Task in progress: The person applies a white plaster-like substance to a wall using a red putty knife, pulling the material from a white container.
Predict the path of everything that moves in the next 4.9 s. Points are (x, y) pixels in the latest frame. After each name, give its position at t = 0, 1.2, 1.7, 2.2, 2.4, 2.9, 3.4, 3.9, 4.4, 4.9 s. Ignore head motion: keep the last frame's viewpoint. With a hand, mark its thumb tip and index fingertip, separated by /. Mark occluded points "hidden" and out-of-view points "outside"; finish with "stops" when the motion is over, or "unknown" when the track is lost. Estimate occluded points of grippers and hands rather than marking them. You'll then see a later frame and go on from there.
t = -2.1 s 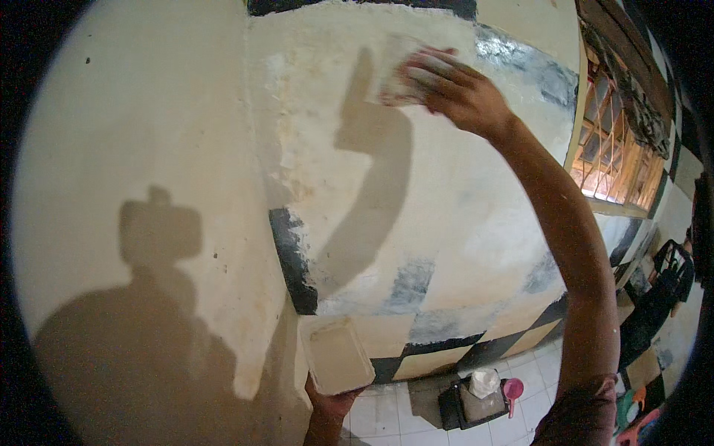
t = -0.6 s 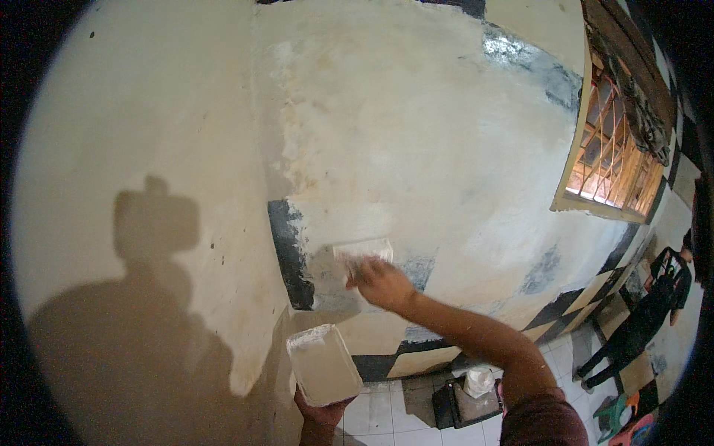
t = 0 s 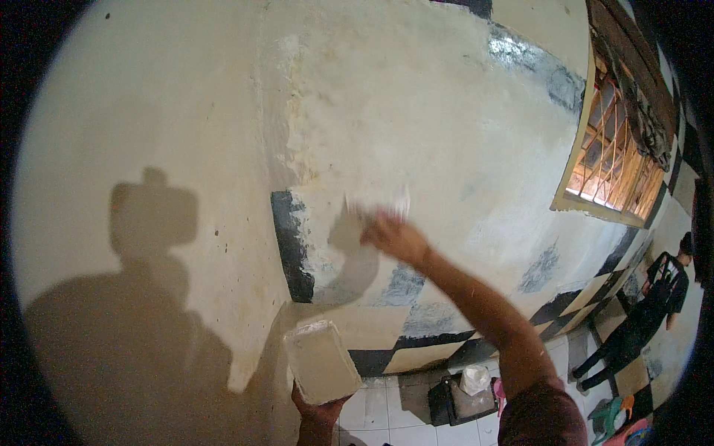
red putty knife: (378, 209) hidden (389, 282) (409, 304) (400, 338) (384, 347) (376, 351) (388, 342) (396, 337) (390, 324)
white rectangular plaster container: (321, 361) (326, 361) (332, 367) (359, 355) (362, 353) (364, 351) (373, 353) (370, 352) stops
left hand: (295, 373)/(318, 354) (300, 372)/(324, 352) (306, 378)/(327, 359) (330, 358)/(356, 343) (335, 357)/(359, 342) (339, 355)/(364, 339) (345, 353)/(368, 340) (343, 353)/(370, 344) (338, 348)/(368, 337) (336, 342)/(367, 332)
right hand: (376, 226)/(366, 213) (425, 2)/outside (389, 297)/(382, 282) (421, 315)/(415, 310) (406, 323)/(405, 331) (393, 321)/(391, 341) (382, 341)/(380, 350) (396, 334)/(391, 343) (409, 334)/(401, 333) (411, 324)/(402, 320)

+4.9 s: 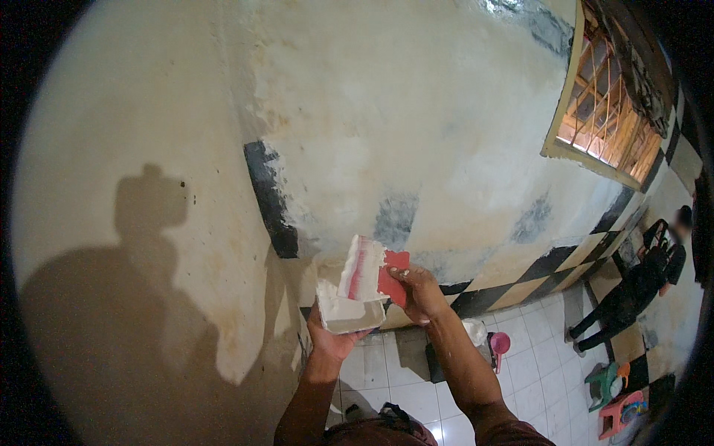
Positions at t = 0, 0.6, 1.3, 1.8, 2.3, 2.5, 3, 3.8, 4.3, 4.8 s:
red putty knife: (373, 272) (352, 156) (366, 41) (349, 170) (374, 55) (380, 165) (391, 25) (307, 18) (294, 141) (337, 34)
white rectangular plaster container: (349, 303) (324, 295) (309, 307) (310, 308) (307, 312) (308, 311) (306, 313) (301, 315) (298, 318) (305, 315)
left hand: (318, 294)/(350, 283) (294, 299)/(320, 280) (281, 318)/(306, 296) (285, 322)/(307, 300) (279, 326)/(302, 302) (278, 326)/(301, 303) (278, 326)/(301, 304) (275, 328)/(299, 306) (272, 332)/(295, 309) (277, 328)/(301, 306)
right hand: (395, 271)/(386, 267) (355, 155)/(352, 153) (375, 30)/(369, 35) (349, 155)/(350, 157) (381, 55)/(372, 57) (388, 153)/(370, 156) (400, 17)/(395, 23) (319, 7)/(324, 10) (305, 116)/(309, 122) (343, 21)/(345, 27)

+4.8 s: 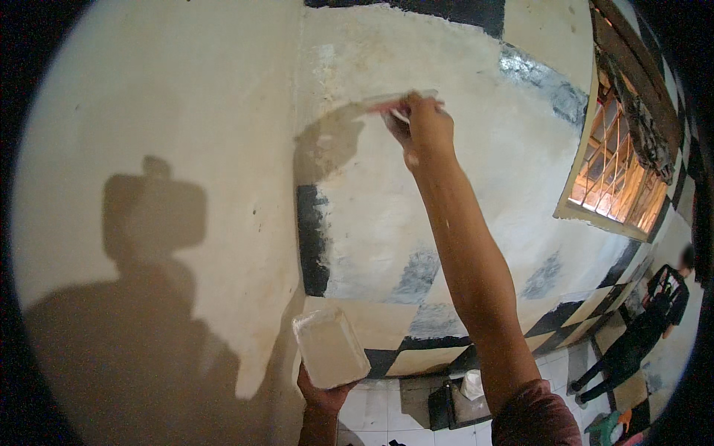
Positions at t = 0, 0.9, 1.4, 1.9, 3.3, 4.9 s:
red putty knife: (399, 104) (423, 113) (384, 124) (385, 50) (383, 52) (514, 92)
white rectangular plaster container: (331, 348) (340, 342) (333, 344) (341, 347) (338, 340) (344, 332)
left hand: (304, 356)/(328, 339) (311, 351)/(336, 332) (305, 355)/(329, 335) (307, 358)/(330, 339) (312, 349)/(332, 330) (313, 339)/(337, 321)
right hand: (406, 94)/(406, 98) (426, 139)/(417, 113) (377, 143)/(372, 126) (375, 73)/(363, 71) (382, 61)/(371, 61) (515, 108)/(505, 90)

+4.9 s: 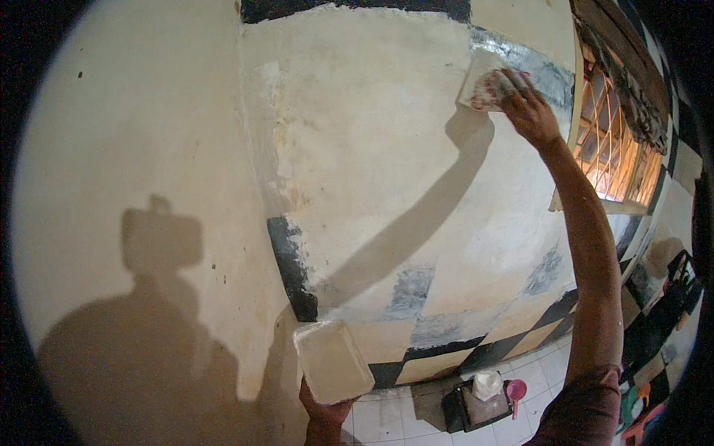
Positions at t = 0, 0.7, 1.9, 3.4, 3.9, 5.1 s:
red putty knife: (485, 83) (491, 131) (296, 201) (337, 248) (474, 253) (419, 211)
white rectangular plaster container: (332, 362) (337, 368) (334, 376) (324, 383) (335, 382) (340, 382)
left hand: (302, 373)/(324, 352) (306, 377)/(331, 358) (304, 386)/(328, 366) (300, 394)/(319, 373) (309, 392)/(329, 372) (316, 394)/(335, 375)
right hand: (488, 101)/(475, 82) (486, 149)/(480, 127) (320, 225)/(296, 211) (355, 271)/(334, 259) (475, 275)/(466, 262) (418, 240)/(414, 236)

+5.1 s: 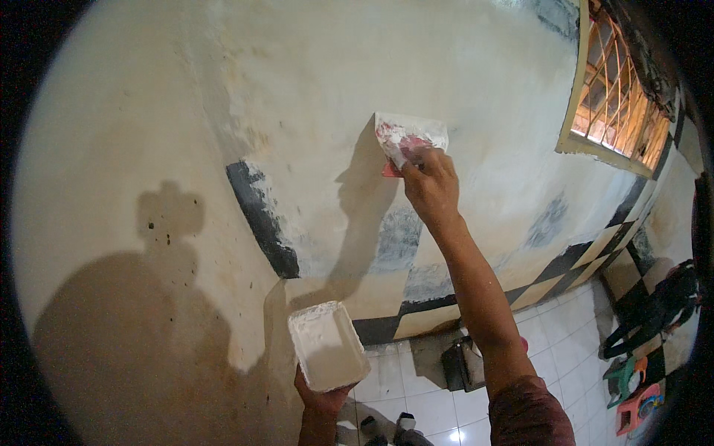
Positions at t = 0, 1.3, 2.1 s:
red putty knife: (409, 142) (403, 193) (408, 178)
white rectangular plaster container: (328, 346) (347, 349) (341, 350)
left hand: (302, 360)/(323, 337) (321, 359)/(344, 341) (313, 358)/(337, 344)
right hand: (411, 176)/(405, 171) (402, 217)/(393, 201) (411, 206)/(407, 191)

